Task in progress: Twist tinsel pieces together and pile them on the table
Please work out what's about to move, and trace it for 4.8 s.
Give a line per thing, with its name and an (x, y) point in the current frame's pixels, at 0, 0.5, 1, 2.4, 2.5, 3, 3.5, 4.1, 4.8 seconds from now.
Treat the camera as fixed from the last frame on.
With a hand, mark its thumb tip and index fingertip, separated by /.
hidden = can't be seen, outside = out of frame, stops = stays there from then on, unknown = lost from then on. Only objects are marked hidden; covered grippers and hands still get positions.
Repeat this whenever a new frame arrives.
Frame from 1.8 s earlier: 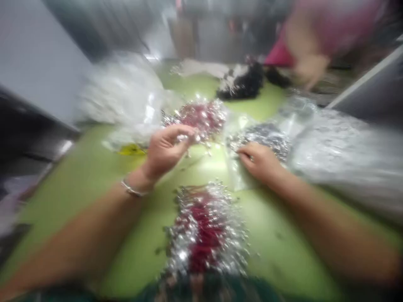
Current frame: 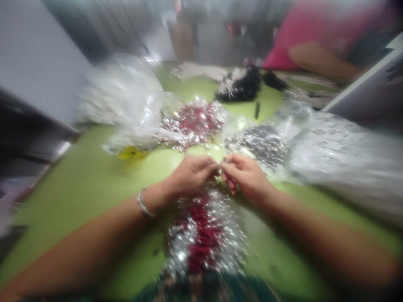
red strand with silver tips: hidden hidden hidden (192, 163) (193, 163) (197, 158) (215, 169) (216, 172) hidden
left hand: (217, 165)/(217, 176) (221, 171)/(220, 178) (222, 169)/(220, 179) (198, 143)/(199, 151) (199, 143)/(201, 146) (223, 165)/(221, 168) (218, 170)/(217, 170) (212, 173)/(210, 176) (199, 148)/(201, 151)
right hand: (218, 165)/(224, 168) (218, 165)/(224, 170) (219, 165)/(224, 169) (220, 186)/(232, 190) (218, 178)/(228, 184) (214, 176)/(217, 184) (222, 171)/(221, 173) (222, 175)/(218, 179) (219, 185)/(218, 188)

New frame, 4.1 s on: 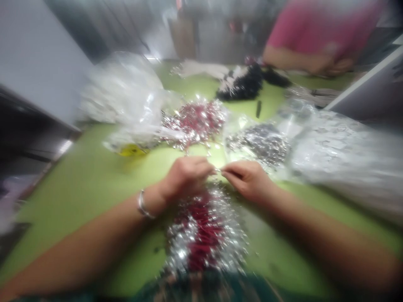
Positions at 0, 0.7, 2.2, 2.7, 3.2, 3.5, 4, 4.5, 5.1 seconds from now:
red strand with silver tips: hidden (192, 162) (220, 166) (220, 179) hidden hidden hidden hidden hidden
red strand with silver tips: hidden hidden hidden hidden hidden (201, 149) (208, 156) (217, 163) (218, 165)
left hand: (212, 172)/(211, 175) (200, 146)/(202, 150) (221, 168)/(217, 179) (211, 177)/(207, 185) (194, 166)/(193, 168) (201, 154)/(200, 156) (210, 158)/(212, 162) (215, 166)/(216, 170) (217, 167)/(217, 172)
right hand: (223, 174)/(219, 178) (219, 184)/(219, 187) (225, 165)/(225, 168) (222, 176)/(229, 187) (244, 147)/(239, 158) (246, 152)/(243, 151) (238, 152)/(235, 154) (226, 164)/(222, 167) (225, 168)/(222, 171)

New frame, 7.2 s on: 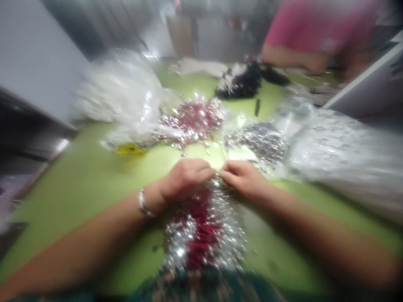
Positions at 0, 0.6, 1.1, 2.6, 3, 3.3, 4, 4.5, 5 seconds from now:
clear plastic bag of silver pieces: (264, 140) (264, 140) (264, 140) (264, 140) (264, 144) (260, 144) (250, 146) (254, 140) (254, 140)
red strand with silver tips: hidden hidden hidden hidden (192, 176) (193, 176) (193, 177) (194, 145) (199, 144)
left hand: (210, 174)/(208, 178) (204, 153)/(208, 158) (213, 163)/(212, 170) (201, 154)/(211, 151) (199, 154)/(201, 159) (199, 156)/(202, 159) (200, 154)/(204, 155) (194, 142)/(195, 142) (199, 145)/(201, 151)
right hand: (219, 172)/(224, 181) (245, 158)/(246, 159) (235, 159)/(237, 161) (216, 181)/(217, 185) (281, 124)/(292, 111) (272, 135)/(273, 136) (257, 138)/(256, 142) (241, 153)/(243, 158) (234, 155)/(232, 158)

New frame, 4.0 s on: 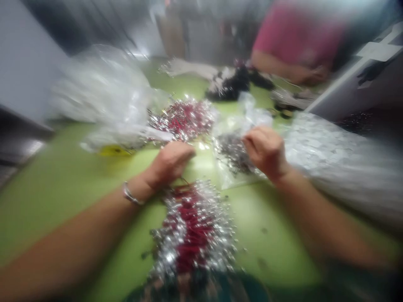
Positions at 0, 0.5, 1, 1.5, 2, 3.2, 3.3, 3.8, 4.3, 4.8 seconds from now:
red strand with silver tips: (184, 179) (185, 147) (190, 145) (208, 162) (211, 174) hidden hidden hidden hidden hidden
red strand with silver tips: hidden hidden hidden hidden hidden (201, 157) (205, 161) (211, 176) (198, 184) hidden
left hand: (191, 156)/(195, 157) (185, 144)/(186, 144) (190, 146)/(192, 152) (206, 163)/(206, 172) (199, 177)/(199, 185) (199, 157)/(198, 161) (202, 160)/(203, 165) (202, 176)/(200, 183) (172, 143)/(185, 145) (185, 153)/(188, 159)
right hand: (246, 139)/(245, 143) (231, 154)/(233, 159) (225, 157)/(223, 159) (217, 165)/(212, 167) (215, 175)/(215, 182) (220, 164)/(217, 166) (217, 166)/(213, 166) (216, 179)/(214, 183) (208, 185)/(206, 187) (226, 161)/(227, 163)

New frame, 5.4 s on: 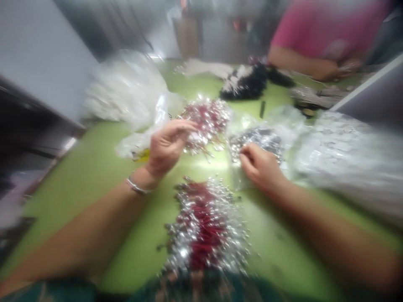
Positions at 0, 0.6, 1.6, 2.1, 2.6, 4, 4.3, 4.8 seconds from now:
small crumpled plastic bag: (139, 144) (149, 143) stops
red strand with silver tips: (194, 131) (222, 163) hidden hidden hidden hidden hidden hidden
red strand with silver tips: hidden hidden hidden (202, 152) (211, 163) (215, 179) hidden hidden
left hand: (189, 131)/(197, 132) (221, 166)/(217, 175) (206, 159)/(205, 163) (200, 142)/(202, 144) (214, 161)/(213, 166) (211, 160)/(212, 163) (205, 155)/(203, 159) (208, 156)/(207, 159)
right hand: (243, 156)/(240, 158) (229, 165)/(226, 169) (233, 165)/(236, 169) (243, 156)/(243, 160) (240, 161)/(241, 163) (224, 181)/(222, 186) (243, 151)/(241, 157) (239, 160)/(238, 162)

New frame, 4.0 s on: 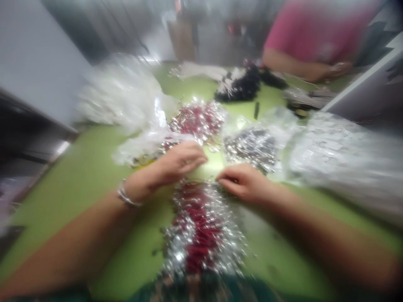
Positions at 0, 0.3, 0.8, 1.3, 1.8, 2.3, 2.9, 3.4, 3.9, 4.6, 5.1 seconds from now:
red strand with silver tips: hidden hidden hidden hidden (195, 146) (218, 165) (220, 178) hidden hidden hidden hidden
red strand with silver tips: hidden hidden hidden hidden hidden hidden hidden hidden (189, 140) (206, 162) (215, 164)
left hand: (206, 162)/(207, 165) (200, 157)/(199, 161) (204, 158)/(203, 161) (199, 165)/(201, 170) (196, 143)/(198, 146) (218, 168)/(216, 175) (209, 179)/(206, 186) (198, 161)/(203, 163) (190, 141)/(190, 141) (205, 167)/(204, 173) (212, 166)/(215, 169)
right hand: (220, 183)/(218, 188) (239, 152)/(237, 158) (234, 161)/(234, 163) (236, 165)/(236, 167) (237, 154)/(234, 156) (226, 165)/(223, 169) (223, 178)/(227, 185) (228, 167)/(231, 174) (238, 167)/(238, 171) (233, 161)/(226, 155) (224, 167)/(220, 166)

